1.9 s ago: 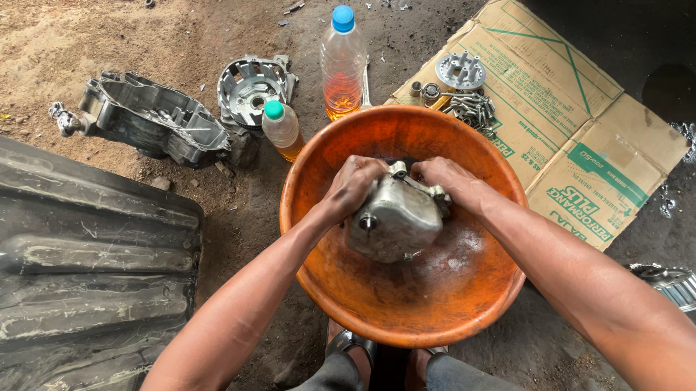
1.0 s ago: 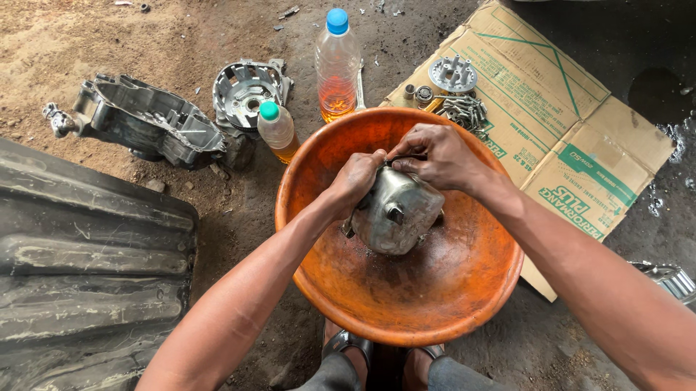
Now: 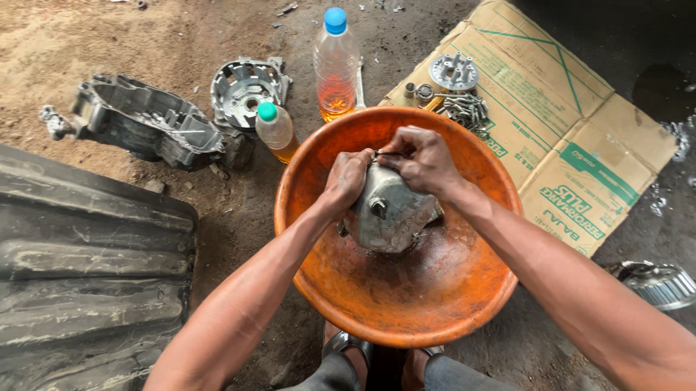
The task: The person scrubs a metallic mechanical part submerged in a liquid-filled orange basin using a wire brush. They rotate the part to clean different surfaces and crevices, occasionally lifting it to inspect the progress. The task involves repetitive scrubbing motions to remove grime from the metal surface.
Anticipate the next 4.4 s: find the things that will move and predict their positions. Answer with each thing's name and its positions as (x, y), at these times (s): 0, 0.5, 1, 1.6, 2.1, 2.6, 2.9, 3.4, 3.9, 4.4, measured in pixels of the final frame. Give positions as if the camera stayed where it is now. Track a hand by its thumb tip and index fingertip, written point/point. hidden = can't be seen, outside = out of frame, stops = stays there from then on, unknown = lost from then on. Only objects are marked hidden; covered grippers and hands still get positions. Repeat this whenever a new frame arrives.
small dark sandpaper piece: (385, 154) (412, 159) (407, 158) (385, 156) (393, 166) (384, 164) (382, 163) (401, 166) (383, 161) (389, 167)
left hand: (368, 148)/(375, 170) (365, 149)/(367, 170) (365, 150)/(369, 171) (365, 152)/(371, 169) (364, 154)/(374, 176) (365, 151)/(373, 164) (358, 141)/(355, 172) (353, 131)/(355, 176) (361, 134)/(357, 180) (360, 135)/(364, 177)
right hand: (381, 160)/(392, 160) (407, 166)/(409, 139) (403, 166)/(399, 141) (384, 165)/(379, 154) (394, 162)/(389, 161) (389, 163)/(387, 160) (389, 160)/(383, 157) (411, 165)/(399, 159) (388, 164)/(380, 159) (398, 161)/(385, 166)

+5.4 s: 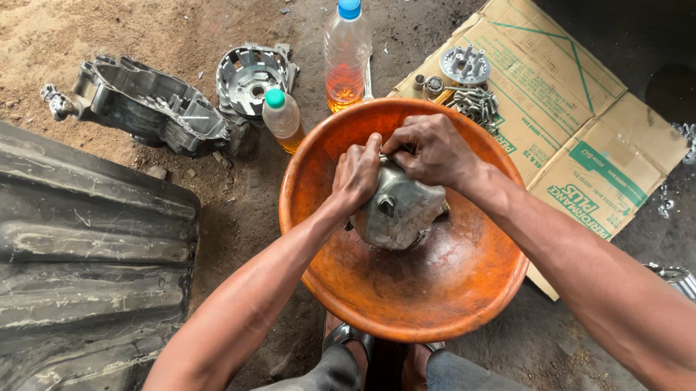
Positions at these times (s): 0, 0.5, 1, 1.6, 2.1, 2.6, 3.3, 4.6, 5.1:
silver metal engine cover: (398, 205) (386, 214) (387, 237) (433, 232) (414, 241) (399, 227) (397, 228) (398, 212) (398, 198)
small dark sandpaper piece: (389, 155) (455, 158) (415, 166) (420, 176) (420, 172) (419, 178) (420, 177) (428, 186) (427, 169)
left hand: (374, 132)/(372, 170) (383, 151)/(379, 179) (424, 196)/(415, 201) (418, 209)/(404, 204) (391, 202)/(395, 200) (396, 192)/(409, 188) (385, 162)/(393, 185) (417, 242)/(406, 155) (390, 238)/(411, 152)
right hand: (400, 152)/(389, 150) (443, 142)/(438, 135) (420, 180)/(412, 154) (423, 191)/(419, 174) (425, 185)/(421, 171) (433, 188)/(422, 178) (427, 186)/(421, 177) (422, 180)/(427, 190) (428, 169)/(432, 169)

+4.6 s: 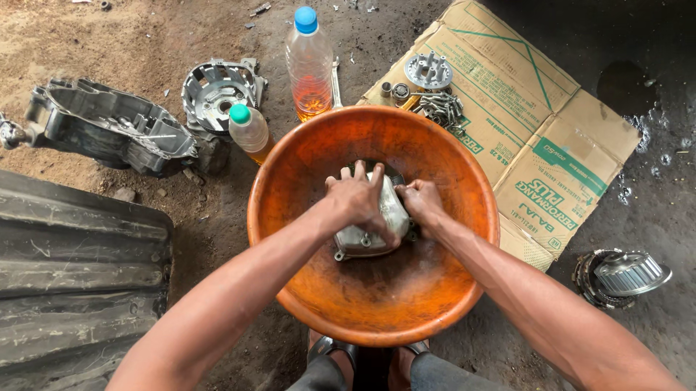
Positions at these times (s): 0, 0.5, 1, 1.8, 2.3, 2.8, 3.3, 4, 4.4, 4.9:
silver metal engine cover: (370, 219) (369, 206) stops
small dark sandpaper piece: (400, 191) (398, 174) (394, 178) (394, 179) (394, 174) (394, 176) (394, 183) (393, 173) (395, 180) (397, 185)
left hand: (389, 248)/(375, 162) (363, 246)/(379, 159) (366, 242)/(380, 157) stops
right hand: (395, 185)/(400, 195) (399, 175)/(403, 174) (392, 181)/(400, 183) (395, 181)/(397, 183) (393, 172)/(394, 173) (391, 176)/(399, 179) (396, 184)/(396, 184) (391, 172)/(396, 172) (395, 180)/(396, 182) (400, 182)/(403, 181)

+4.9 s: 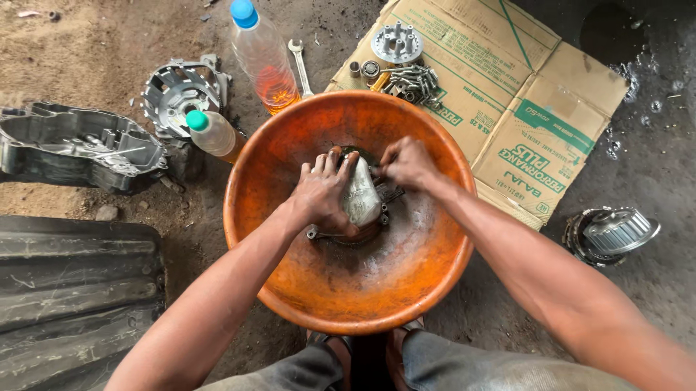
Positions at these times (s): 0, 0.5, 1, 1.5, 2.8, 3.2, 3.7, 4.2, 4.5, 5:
small dark sandpaper piece: (378, 173) (375, 169) (373, 162) (376, 164) (388, 176) (385, 177) (381, 152) (374, 160) (387, 172) (373, 161)
left hand: (350, 235)/(350, 150) (352, 234)/(352, 149) (353, 236)/(353, 152) (352, 236)/(352, 151) (353, 236)/(353, 150) (351, 236)/(352, 151) (354, 235)/(352, 150) (356, 238)/(356, 151) (350, 248)/(375, 164) (358, 248)/(381, 180)
right hand: (380, 170)/(384, 168) (372, 170)/(381, 168) (372, 162)/(378, 162) (379, 165)/(380, 166) (398, 168)/(394, 171) (395, 180)/(386, 178) (385, 159)/(387, 156) (373, 162)/(376, 165) (389, 171)/(390, 171) (373, 166)/(374, 157)

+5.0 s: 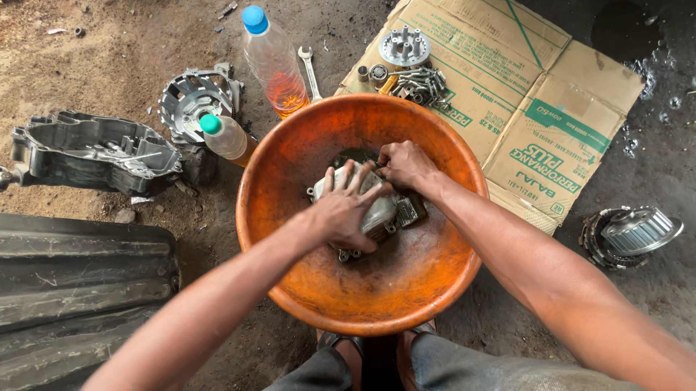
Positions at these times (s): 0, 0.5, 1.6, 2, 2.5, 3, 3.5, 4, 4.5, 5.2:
silver metal engine cover: (357, 209) (358, 216) (339, 193) (351, 184) (350, 189) (353, 190) (356, 190) (355, 184) (349, 184) (343, 182)
small dark sandpaper piece: (381, 166) (379, 168) (369, 149) (379, 156) (345, 167) (354, 170) (353, 172) (356, 181) (343, 172) (346, 189)
left hand: (366, 252)/(389, 185) (363, 234)/(356, 158) (358, 196)/(357, 136) (340, 186)/(345, 142) (346, 199)/(338, 150) (351, 208)/(343, 153) (364, 216)/(355, 155) (364, 208)/(353, 152) (359, 200)/(351, 152) (352, 207)/(340, 152)
right hand: (381, 171)/(382, 162) (386, 173)/(380, 164) (362, 154)/(360, 157) (368, 167)/(370, 162) (340, 181)/(342, 174) (350, 188)/(354, 183) (365, 180)/(346, 175) (372, 179)/(353, 179) (362, 184)/(339, 173) (367, 188)/(346, 182)

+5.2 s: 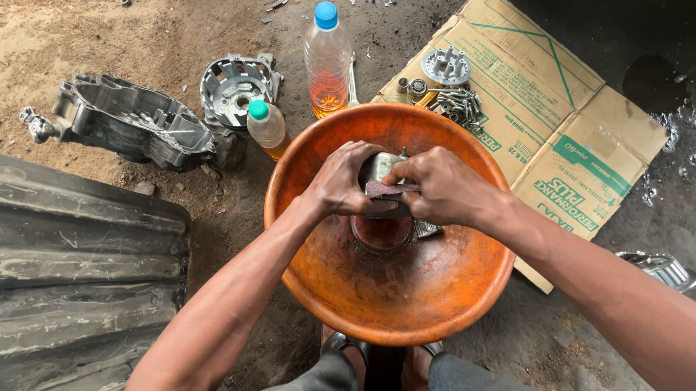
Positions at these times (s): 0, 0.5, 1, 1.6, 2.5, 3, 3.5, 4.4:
small dark sandpaper piece: (387, 190) (382, 185) (382, 182) (397, 184) (392, 179) (404, 171) (404, 168) (408, 166)
left hand: (392, 209)/(385, 153) (396, 210)/(393, 159) (392, 206)/(397, 154) (371, 213)/(381, 159) (375, 206)/(371, 150) (366, 209)/(380, 139) (364, 220)/(372, 151) (388, 194)/(366, 158)
right hand: (409, 192)/(388, 184) (404, 187)/(386, 182) (395, 185)/(378, 179) (404, 193)/(394, 186) (397, 183)/(385, 174) (423, 171)/(400, 162) (416, 168)/(405, 164) (399, 172)/(397, 163)

